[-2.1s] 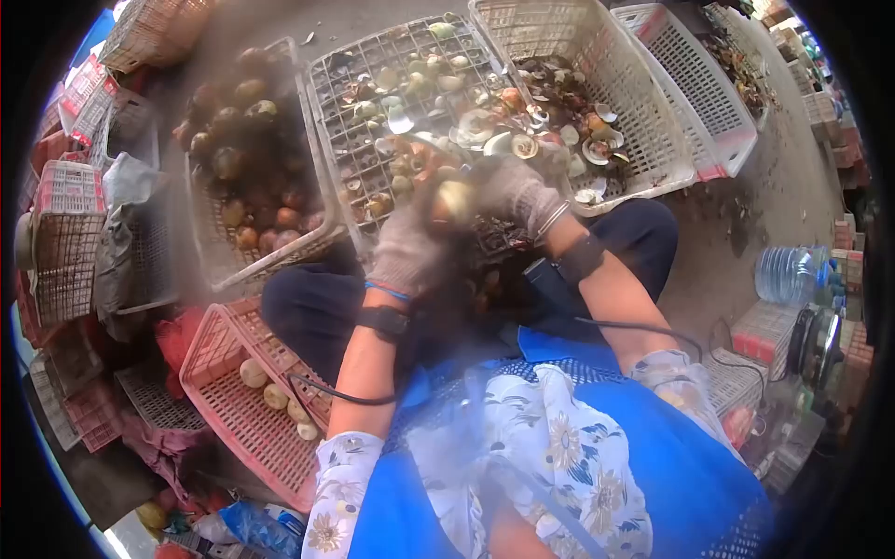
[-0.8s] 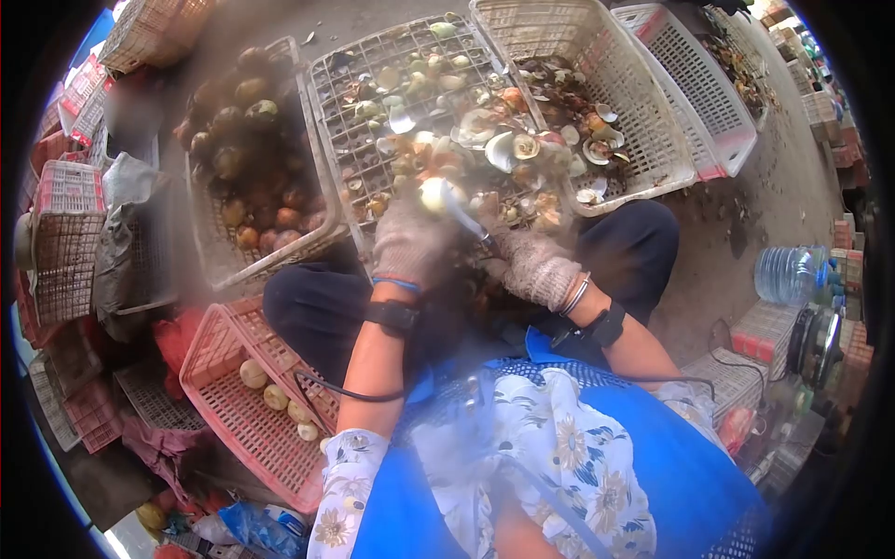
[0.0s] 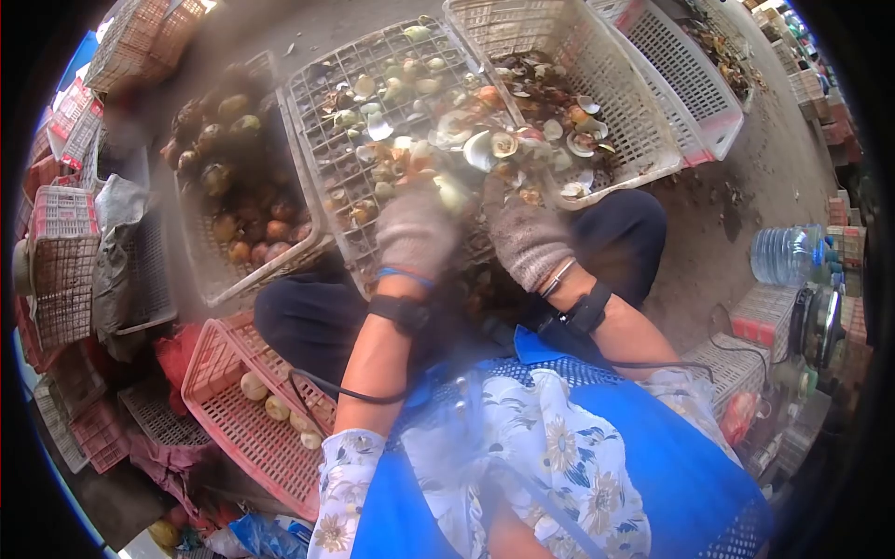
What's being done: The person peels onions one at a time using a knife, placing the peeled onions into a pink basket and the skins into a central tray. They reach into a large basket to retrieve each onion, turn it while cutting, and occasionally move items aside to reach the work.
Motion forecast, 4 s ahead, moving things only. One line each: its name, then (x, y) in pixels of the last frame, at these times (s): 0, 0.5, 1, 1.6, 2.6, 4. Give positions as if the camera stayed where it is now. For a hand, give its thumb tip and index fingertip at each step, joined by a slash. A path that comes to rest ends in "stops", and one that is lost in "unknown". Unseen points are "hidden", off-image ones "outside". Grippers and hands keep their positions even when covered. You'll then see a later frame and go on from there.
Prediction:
onion: (447, 196) (430, 224) (433, 191) (407, 230) (430, 200) (215, 390)
left hand: (444, 224)/(422, 194) (458, 251)/(414, 212) (457, 225)/(423, 188) (434, 244)/(392, 212) (447, 235)/(416, 196) (216, 389)/(211, 387)
right hand: (506, 219)/(500, 180) (478, 244)/(476, 228) (477, 220)/(472, 194) (482, 226)/(484, 199) (484, 206)/(484, 199) (476, 244)/(474, 223)

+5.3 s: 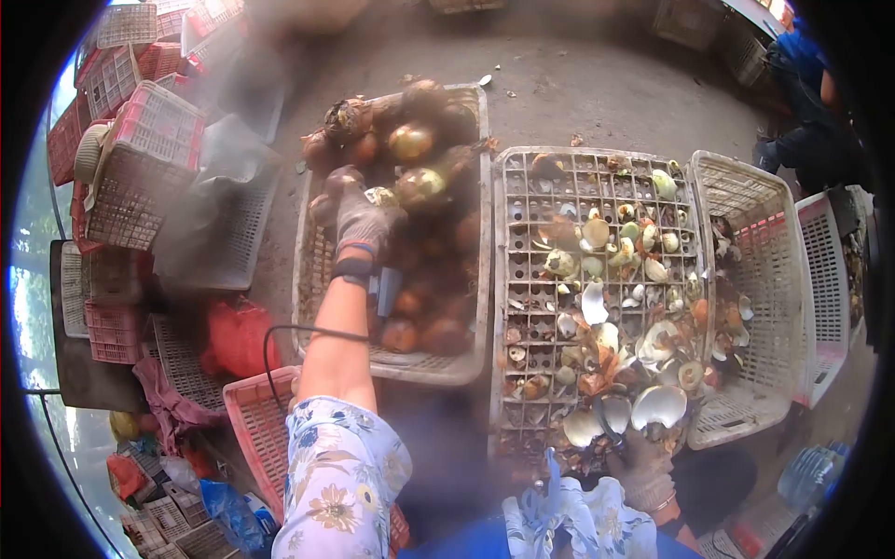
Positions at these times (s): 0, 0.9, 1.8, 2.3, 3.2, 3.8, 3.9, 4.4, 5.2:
curved knife: (610, 426) (652, 543) (586, 542) (601, 509) (594, 515) (589, 520) (588, 521) (603, 489) (671, 467)
onion: (378, 203) (576, 536) (556, 532) (559, 552) (602, 555) (586, 531) (582, 521) (577, 488) (613, 532)
left hand: (399, 216)/(371, 188) (583, 528)/(587, 488) (555, 528)/(559, 502) (557, 556)/(558, 506) outside/(615, 510) (584, 541)/(602, 518) (576, 539)/(596, 513) (560, 506)/(575, 482) (602, 537)/(615, 483)
right hand: (612, 455)/(622, 443) outside/(628, 539) (602, 554)/(619, 539) (635, 506)/(636, 495) (600, 531)/(616, 516) (627, 519)/(637, 512) (631, 518)/(635, 514) (644, 485)/(646, 477) (624, 519)/(634, 482)

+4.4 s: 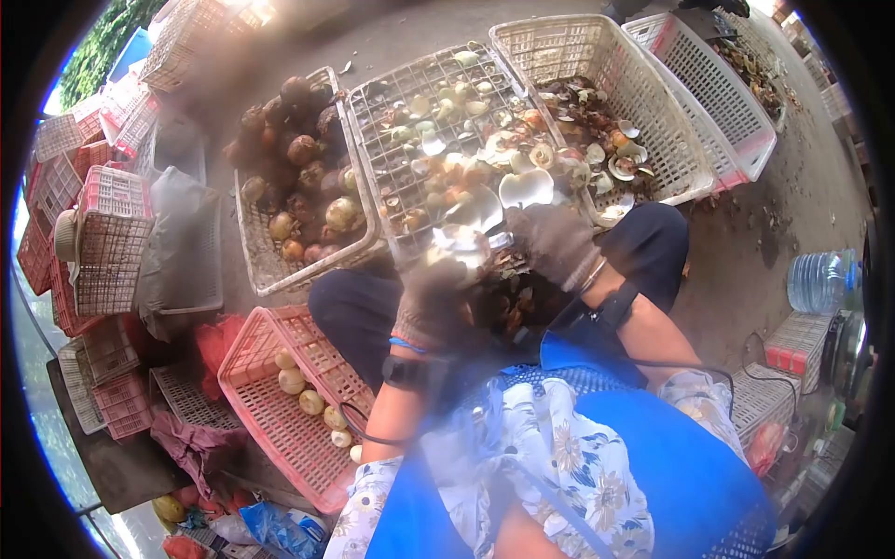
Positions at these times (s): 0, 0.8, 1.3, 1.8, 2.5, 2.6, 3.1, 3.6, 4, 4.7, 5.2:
curved knife: (482, 246) (499, 174) (485, 196) (459, 240) (474, 247) (475, 246) (511, 238) (536, 198) (484, 251) (522, 214) (538, 206)
onion: (456, 252) (461, 230) (447, 230) (437, 225) (462, 228) (463, 228) (480, 247) (486, 244) (471, 237) (488, 248) (479, 237)
left hand: (465, 289)/(462, 258) (482, 265)/(448, 201) (467, 254)/(435, 199) (461, 255)/(451, 231) (479, 262)/(488, 236) (478, 266)/(493, 240) (500, 271)/(489, 228) (506, 275)/(485, 212) (504, 282)/(508, 246) (513, 293)/(488, 224) (509, 264)/(473, 202)
right hand: (522, 229)/(520, 222) (493, 240)/(488, 212) (483, 247)/(476, 214) (510, 245)/(497, 213) (526, 244)/(513, 218) (527, 243)/(515, 214) (544, 231)/(530, 212) (556, 216)/(553, 200) (540, 240)/(512, 226) (559, 217)/(552, 207) (548, 216)/(549, 205)

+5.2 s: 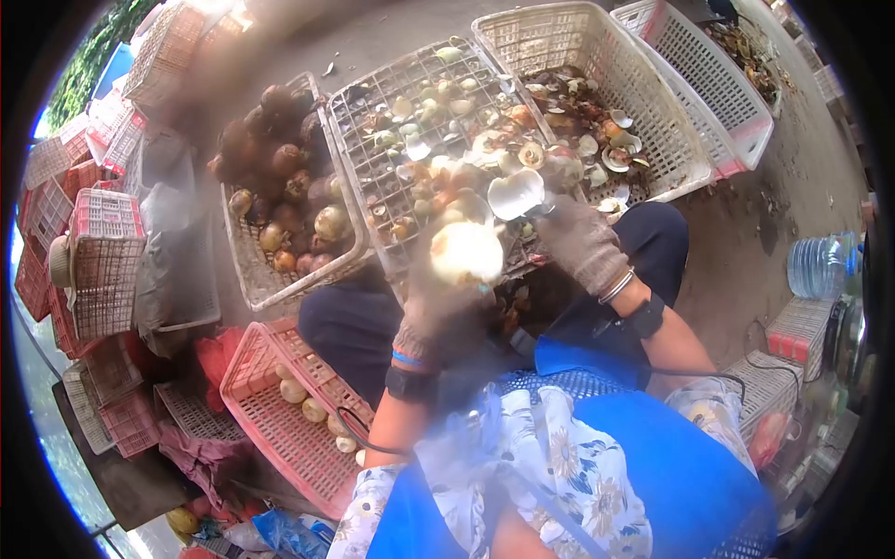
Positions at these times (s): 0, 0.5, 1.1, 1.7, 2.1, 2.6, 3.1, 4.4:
curved knife: (529, 211) (513, 166) (497, 226) (503, 227) (497, 219) (495, 224) (510, 212) (522, 170)
onion: (466, 254) (479, 242) (470, 227) (458, 224) (461, 223) (458, 246) (459, 228) (427, 237)
left hand: (498, 284)/(458, 215) (501, 281)/(465, 212) (485, 247)/(458, 212) (482, 244)/(454, 220) (483, 240)/(457, 214) (475, 259)/(440, 229) (473, 241)/(453, 213) (451, 266)/(437, 233)
right hand: (539, 222)/(540, 209) (503, 235)/(492, 211) (503, 258)/(511, 242) (512, 253)/(516, 234) (529, 239)/(514, 210) (526, 248)/(524, 226) (522, 234)/(528, 204) (564, 208)/(562, 182)

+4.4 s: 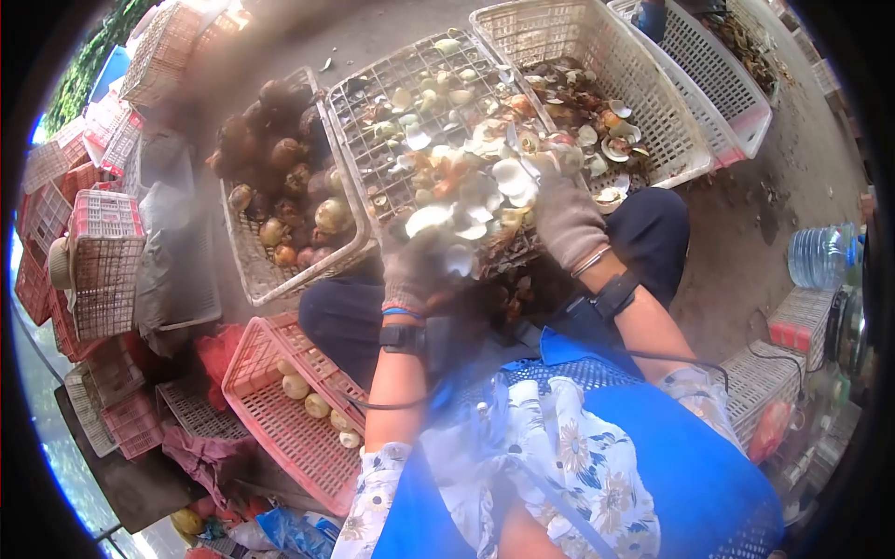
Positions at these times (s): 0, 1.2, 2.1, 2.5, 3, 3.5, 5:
curved knife: (523, 157) (469, 208) (484, 219) (480, 212) hidden hidden (435, 142)
onion: (429, 225) (414, 224) (425, 223) (422, 236) (243, 363) (281, 396) hidden
onion: (333, 215) (333, 215) (333, 215) (333, 215) (333, 215) (333, 215) (315, 195)
left hand: (454, 253)/(439, 220) (405, 238)/(410, 216) (404, 243)/(426, 217) (459, 251)/(441, 225) (246, 371)/(257, 348) (279, 375)/(281, 372) (310, 208)/(319, 185)
right hand: (566, 193)/(563, 167) (482, 246)/(478, 210) (491, 245)/(492, 219) (488, 240)/(485, 221) (458, 273)/(448, 259) (580, 137)/(586, 135) (462, 181)/(461, 173)

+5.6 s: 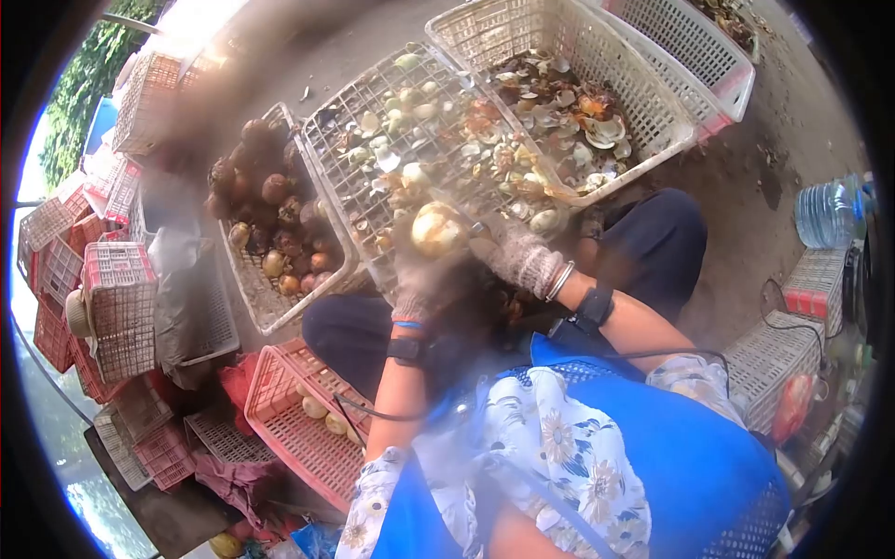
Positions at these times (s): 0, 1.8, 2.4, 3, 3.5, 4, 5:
curved knife: (464, 218) (484, 219) (489, 212) (501, 219) (489, 202) (477, 185) (453, 104)
onion: (438, 229) (441, 204) (458, 192) (467, 187) (433, 185) (418, 192) (419, 185)
left hand: (472, 246)/(421, 211) (482, 217)/(434, 184) (474, 223)/(447, 173) (478, 218)/(457, 166) (439, 190)/(409, 161) (421, 199)/(403, 179) (422, 225)/(405, 188)
right hand: (474, 244)/(475, 221) (500, 246)/(501, 246) (496, 256)/(502, 253) (522, 259)/(523, 254) (481, 240)/(479, 228) (467, 218)/(474, 214) (444, 169)/(436, 159)

